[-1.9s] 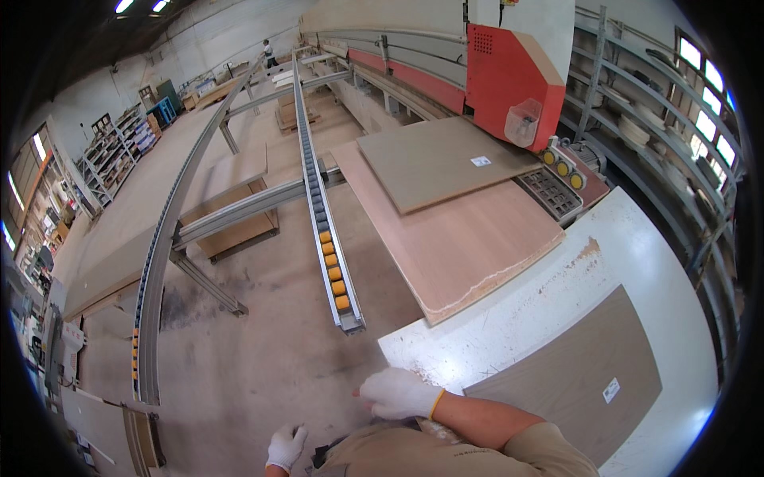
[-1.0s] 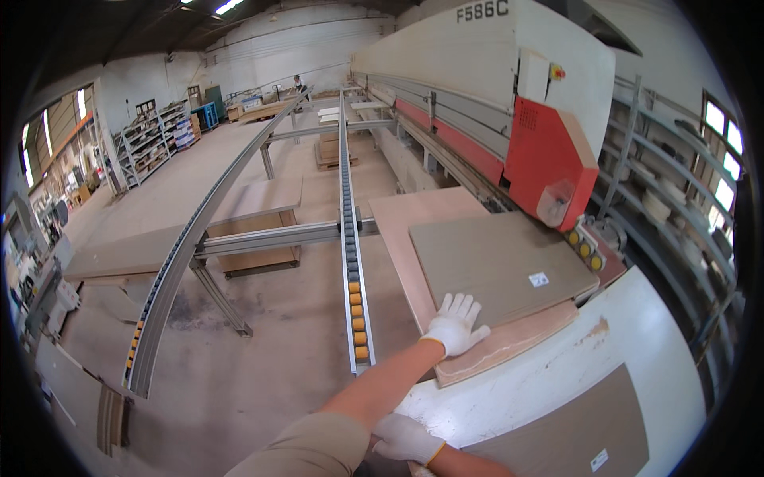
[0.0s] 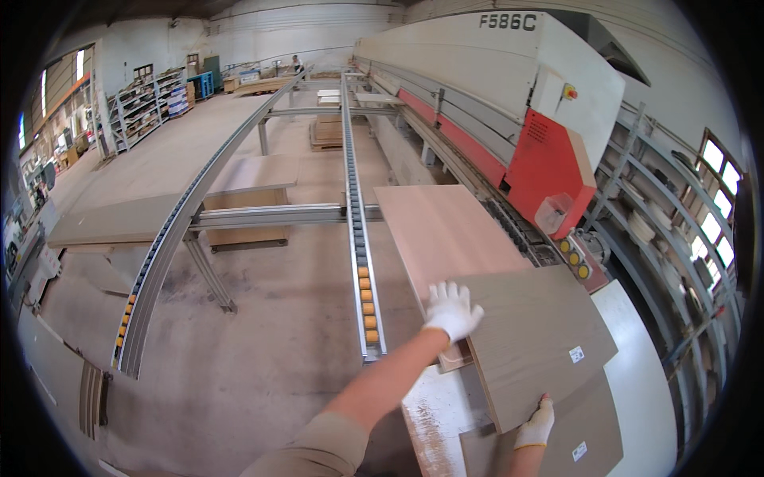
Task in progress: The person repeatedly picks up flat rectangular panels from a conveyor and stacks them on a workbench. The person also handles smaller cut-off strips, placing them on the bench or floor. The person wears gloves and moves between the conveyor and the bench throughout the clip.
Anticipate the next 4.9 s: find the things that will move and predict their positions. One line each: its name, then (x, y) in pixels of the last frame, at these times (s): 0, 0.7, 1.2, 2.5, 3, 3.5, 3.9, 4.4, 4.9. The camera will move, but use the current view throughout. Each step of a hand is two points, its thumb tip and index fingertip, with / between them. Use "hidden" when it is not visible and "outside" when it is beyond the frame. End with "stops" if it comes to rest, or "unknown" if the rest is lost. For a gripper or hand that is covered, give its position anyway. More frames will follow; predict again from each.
grey-brown wood panel with label: (535, 337) (556, 399) (550, 474) (543, 460) (544, 466) (547, 460) (545, 464) (544, 456) (549, 456)
left hand: (476, 304)/(460, 291) (504, 373)/(488, 371) (470, 452)/(449, 449) (463, 400)/(464, 364) (457, 409)/(470, 374) (463, 433)/(474, 411) (476, 441)/(487, 420) stops
right hand: (548, 392)/(539, 386) (569, 458)/(566, 454) outside outside outside outside outside outside outside

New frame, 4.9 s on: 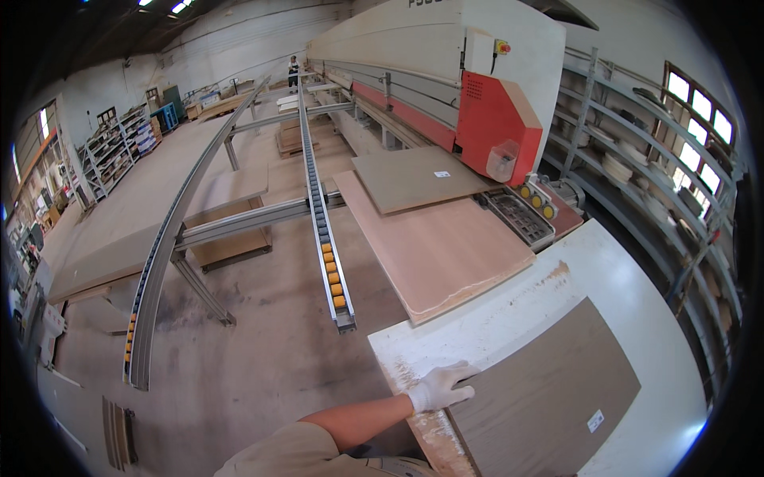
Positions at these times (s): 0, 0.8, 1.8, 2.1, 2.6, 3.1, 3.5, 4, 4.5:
grey-brown wood panel with label: (418, 178) (455, 218) (517, 279) (556, 338) (578, 395) (566, 406) (569, 406) (551, 402) (548, 398)
left hand: (469, 393)/(475, 370) (438, 263)/(426, 248) (447, 258)/(437, 267) (451, 316)/(439, 325) (469, 368)/(449, 372) (464, 361)/(468, 350) (465, 368)/(472, 352) (473, 381)/(482, 361) (473, 372)/(485, 358)
right hand: (568, 474)/(567, 468) (516, 367)/(522, 354) (557, 356)/(550, 364) (563, 433)/(559, 435) outside outside outside outside/(566, 473) outside/(568, 471)

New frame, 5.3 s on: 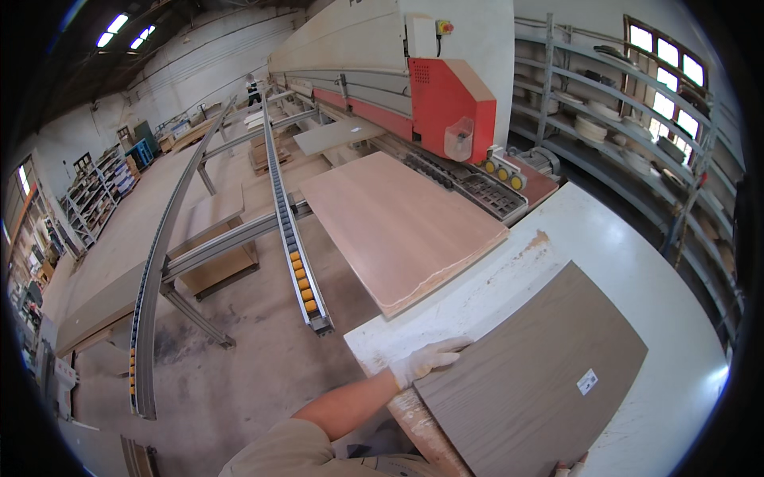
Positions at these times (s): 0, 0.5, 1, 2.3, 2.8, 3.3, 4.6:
grey-brown wood panel with label: (540, 377) (541, 377) hidden (555, 367) (555, 367) (555, 367) hidden
grey-brown wood panel with label: (337, 135) (337, 135) (337, 135) (373, 170) (391, 205) (409, 196) (551, 359)

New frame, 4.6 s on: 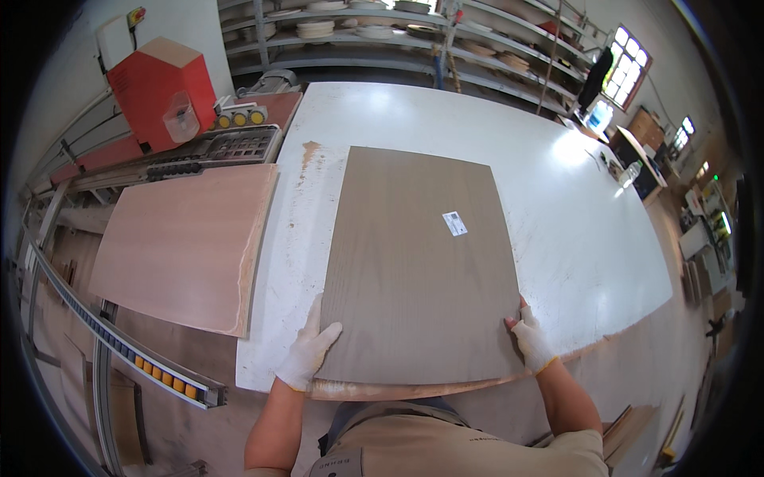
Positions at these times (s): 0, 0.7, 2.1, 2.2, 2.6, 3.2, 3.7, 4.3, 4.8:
grey-brown wood panel with label: (418, 265) (363, 273) (433, 354) (441, 366) (435, 362) (467, 447) outside (597, 469) (619, 461)
left hand: (339, 326)/(323, 295) (225, 369)/(225, 362) (420, 453)/(413, 443) (429, 460)/(422, 450) (425, 461)/(419, 450) outside outside (644, 432)/(636, 432) (658, 421)/(651, 422)
right hand: (506, 318)/(516, 294) (498, 298)/(490, 269) (460, 228)/(464, 226) (470, 236)/(471, 235) (444, 224)/(439, 224) (455, 252)/(440, 240) outside outside outside

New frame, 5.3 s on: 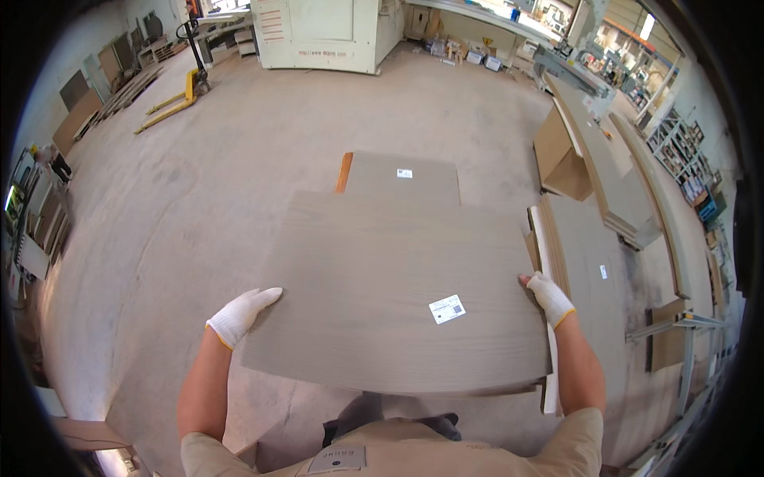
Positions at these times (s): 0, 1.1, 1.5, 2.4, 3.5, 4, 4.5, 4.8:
grey-brown wood panel with label: (400, 292) (392, 281) (392, 275) (485, 306) hidden hidden hidden hidden
left hand: (274, 288)/(281, 296) (257, 286)/(275, 284) (254, 280)/(267, 282) (504, 323)/(514, 313) (621, 377)/(623, 380) (630, 443)/(629, 446) (635, 442)/(634, 444) (653, 431)/(654, 431)
right hand: (521, 277)/(525, 278) (500, 292)/(481, 295) (494, 295)/(483, 295) unknown

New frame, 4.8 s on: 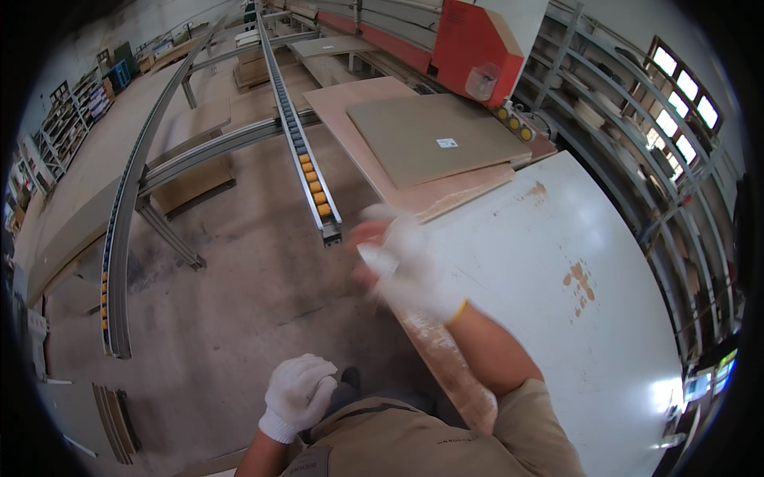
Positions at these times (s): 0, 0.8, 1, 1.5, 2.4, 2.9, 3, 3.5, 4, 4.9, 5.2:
grey-brown wood panel with label: (434, 136) (450, 152) (467, 175) (490, 221) (538, 335) (569, 309) (569, 309) (569, 309) (569, 309) hidden hidden
grey-brown wood panel with label: (332, 47) (332, 47) (332, 47) (332, 47) (332, 47) (443, 132) (440, 136) (482, 159) (500, 215) (599, 310) (587, 336)
left hand: (331, 377)/(331, 371) (359, 361)/(358, 356) (360, 367)/(358, 363) (363, 375)/(365, 370) (411, 371)/(412, 364) (410, 191)/(403, 171) (414, 184)/(405, 167) (439, 241)/(444, 227) (422, 154)/(416, 168) (493, 273)/(483, 256) (469, 290)/(481, 273)
right hand: (364, 267)/(362, 238) (467, 208)/(469, 199) (504, 230)/(499, 223) (500, 274)/(500, 270) (569, 409)/(564, 415) (523, 346)/(516, 338) (511, 313)/(499, 306) (463, 223)/(458, 224) (505, 283)/(506, 289) (542, 427)/(544, 437) (527, 406)/(545, 415)

